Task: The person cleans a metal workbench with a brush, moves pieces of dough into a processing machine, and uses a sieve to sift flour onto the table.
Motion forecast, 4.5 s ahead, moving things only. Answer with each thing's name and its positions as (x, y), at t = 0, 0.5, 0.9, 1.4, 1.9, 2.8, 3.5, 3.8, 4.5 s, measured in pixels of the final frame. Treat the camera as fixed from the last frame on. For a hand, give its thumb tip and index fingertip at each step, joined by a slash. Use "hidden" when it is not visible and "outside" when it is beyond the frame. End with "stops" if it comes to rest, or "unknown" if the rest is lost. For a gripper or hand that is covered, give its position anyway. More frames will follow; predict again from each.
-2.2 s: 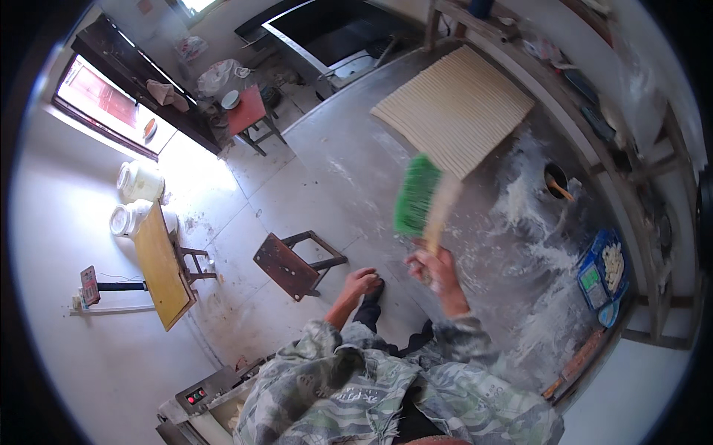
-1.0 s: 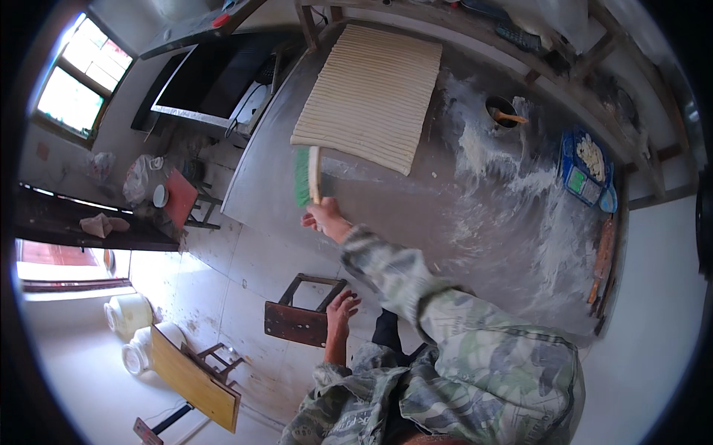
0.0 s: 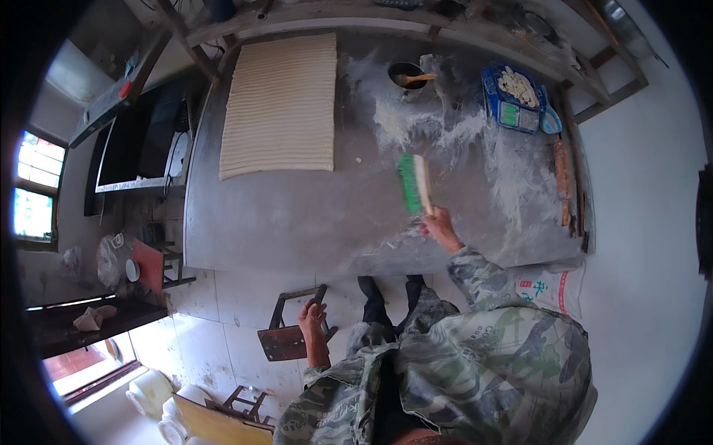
green-bristled hand brush: (416, 185) (432, 168) (371, 129) (400, 128) (462, 143) (465, 129) (532, 165) (537, 185) (532, 207)
left hand: (315, 303)/(314, 297) (353, 269)/(351, 263) (379, 235)/(376, 229) (379, 232)/(380, 227) (379, 232)/(382, 228) (405, 252)/(401, 249) (459, 240)/(456, 237) (464, 241)/(462, 238) (501, 229)/(499, 227)
right hand: (416, 218)/(412, 217) (426, 194)/(422, 192) (381, 155)/(377, 154) (399, 155)/(396, 154) (445, 161)/(445, 160) (487, 151)/(486, 151) (538, 193)/(535, 190) (534, 207)/(533, 208) (569, 237)/(573, 237)

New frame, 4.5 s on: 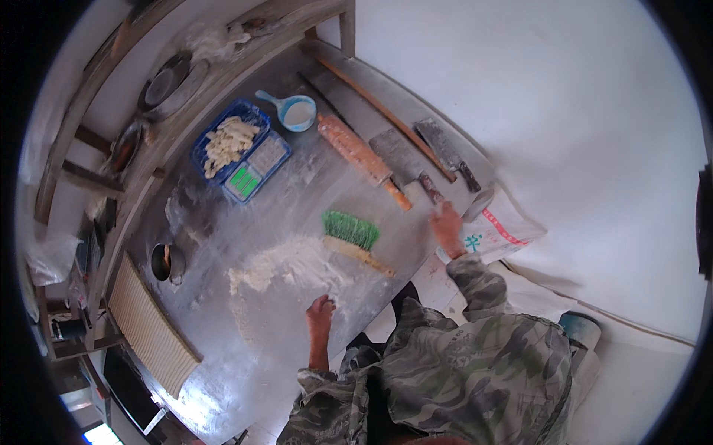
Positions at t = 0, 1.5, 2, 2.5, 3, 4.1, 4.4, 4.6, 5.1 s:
broad cleaver with reddish handle: (400, 156) (400, 156) (400, 156) (400, 156) (400, 156) (400, 156) (404, 154) (409, 127) (310, 10)
long thin wooden stick: (390, 117) (390, 117) (378, 98) (434, 135) (445, 115) (418, 92) stops
left hand: (329, 302)/(330, 295) (376, 289)/(372, 287) (373, 260)/(373, 258) (389, 263)/(389, 258) (380, 280)/(378, 276) (386, 262)/(384, 259) (385, 263)/(383, 261) (384, 260)/(381, 257) (379, 269)/(379, 266)
right hand: (433, 212)/(441, 203) (343, 34)/(343, 39) (426, 148)/(429, 147) (495, 205)/(493, 204) (500, 178)/(503, 178) (423, 190)/(427, 177) (440, 190)/(442, 186) (447, 155)/(444, 159) (343, 26)/(340, 33)

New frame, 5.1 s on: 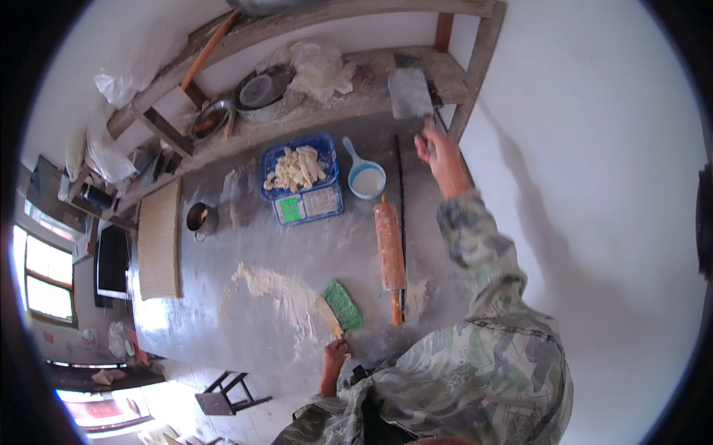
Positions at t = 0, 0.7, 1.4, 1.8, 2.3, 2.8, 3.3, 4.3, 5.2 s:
broad cleaver with reddish handle: (410, 95) (400, 74) stops
long thin black rod: (402, 217) (402, 217) (428, 245) (391, 239) (404, 224) (382, 98) (345, 115) (345, 115) (343, 77)
left hand: (344, 346)/(347, 342) (361, 337)/(362, 332) (366, 330)/(367, 325) (359, 337)/(360, 331) (354, 344)/(355, 341) (341, 346)/(343, 343) (350, 343)/(352, 339) (349, 314)/(350, 312) (348, 329)/(349, 324)
right hand: (429, 132)/(424, 137) (406, 243)/(412, 242) (434, 266)/(431, 267) (404, 265)/(402, 266) (421, 277)/(415, 276) (391, 98)/(385, 101) (407, 263)/(418, 266) (406, 172)/(409, 170) (351, 69)/(343, 75)

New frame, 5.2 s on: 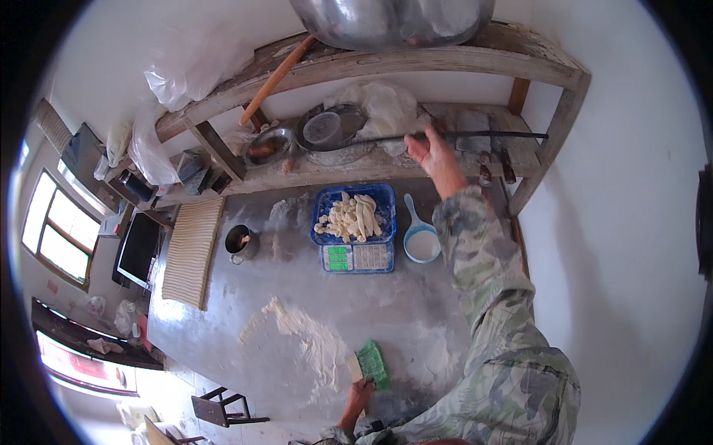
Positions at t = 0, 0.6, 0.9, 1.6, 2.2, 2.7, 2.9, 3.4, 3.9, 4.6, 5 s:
green-bristled hand brush: (367, 366) (372, 364) (370, 366) (368, 371) (377, 363) (348, 349) (298, 346) (231, 339) (321, 328) (302, 344) (302, 367)
long thin black rod: (429, 136) (425, 120) (425, 120) (425, 120) hidden hidden hidden hidden hidden hidden hidden
thick wooden rolling pin: (436, 315) (436, 315) (459, 228) (464, 210) (483, 199) stops
left hand: (373, 383)/(374, 379) (369, 387)/(370, 382) (358, 394)/(355, 391) (366, 402)/(357, 401) (371, 396)/(363, 391) (360, 395)/(352, 386) (312, 409)/(308, 403) (255, 420)/(256, 418) (260, 408)/(262, 405) (258, 408)/(261, 407) (249, 400)/(253, 398)
right hand: (432, 122)/(422, 127) (453, 264)/(451, 265) (439, 261)/(445, 259) (471, 247)/(478, 247) (427, 379)/(428, 377) (354, 370)/(354, 369) (311, 370)/(310, 369) (245, 348)/(247, 349) (315, 342)/(316, 341) (304, 367)/(305, 369) (317, 384)/(321, 385)

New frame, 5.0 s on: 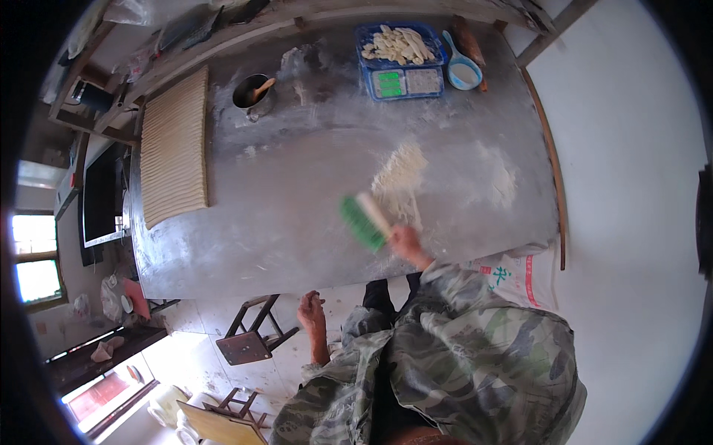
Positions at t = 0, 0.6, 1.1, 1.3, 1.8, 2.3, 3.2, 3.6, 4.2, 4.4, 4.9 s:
green-bristled hand brush: (367, 221) (403, 194) (527, 190) (502, 184) (493, 158) (430, 117) (411, 180) (420, 192) (435, 204) (451, 226) (437, 188)
left hand: (315, 296)/(316, 292) (341, 276)/(344, 274) (386, 260)/(387, 258) (394, 253)/(396, 251) (388, 255)/(389, 253) (369, 266)/(370, 263) (354, 275)/(355, 273) (354, 269)/(355, 266) (349, 270)/(350, 268) (346, 273)/(347, 270) (342, 278)/(343, 275)
right hand: (389, 236)/(392, 236) (433, 213)/(434, 210) (523, 212)/(524, 212) (496, 209)/(497, 209) (487, 181)/(489, 179) (444, 141)/(443, 139) (448, 189)/(442, 182) (446, 215)/(445, 206) (441, 241)/(444, 234) (437, 254)/(437, 250) (431, 214)/(433, 212)

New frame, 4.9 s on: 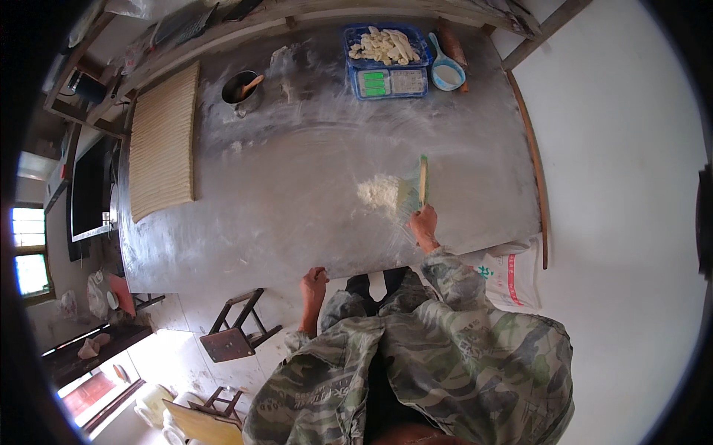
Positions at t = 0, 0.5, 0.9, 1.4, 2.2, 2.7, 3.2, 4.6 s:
green-bristled hand brush: (418, 186) (398, 185) (365, 174) (380, 191) (393, 225) (394, 215) (446, 157) (452, 158)
left hand: (323, 272)/(324, 270) (325, 270)/(327, 268) (324, 272)/(325, 271) (324, 278)/(326, 276) (345, 268)/(345, 265) (372, 253)/(371, 251) (381, 221)/(380, 220) outside
right hand: (411, 211)/(413, 210) (408, 214)/(412, 208) (369, 207)/(367, 204) (384, 216)/(380, 215) (422, 229)/(421, 226) (426, 220)/(423, 218) (463, 180)/(456, 182) (463, 157)/(465, 147)

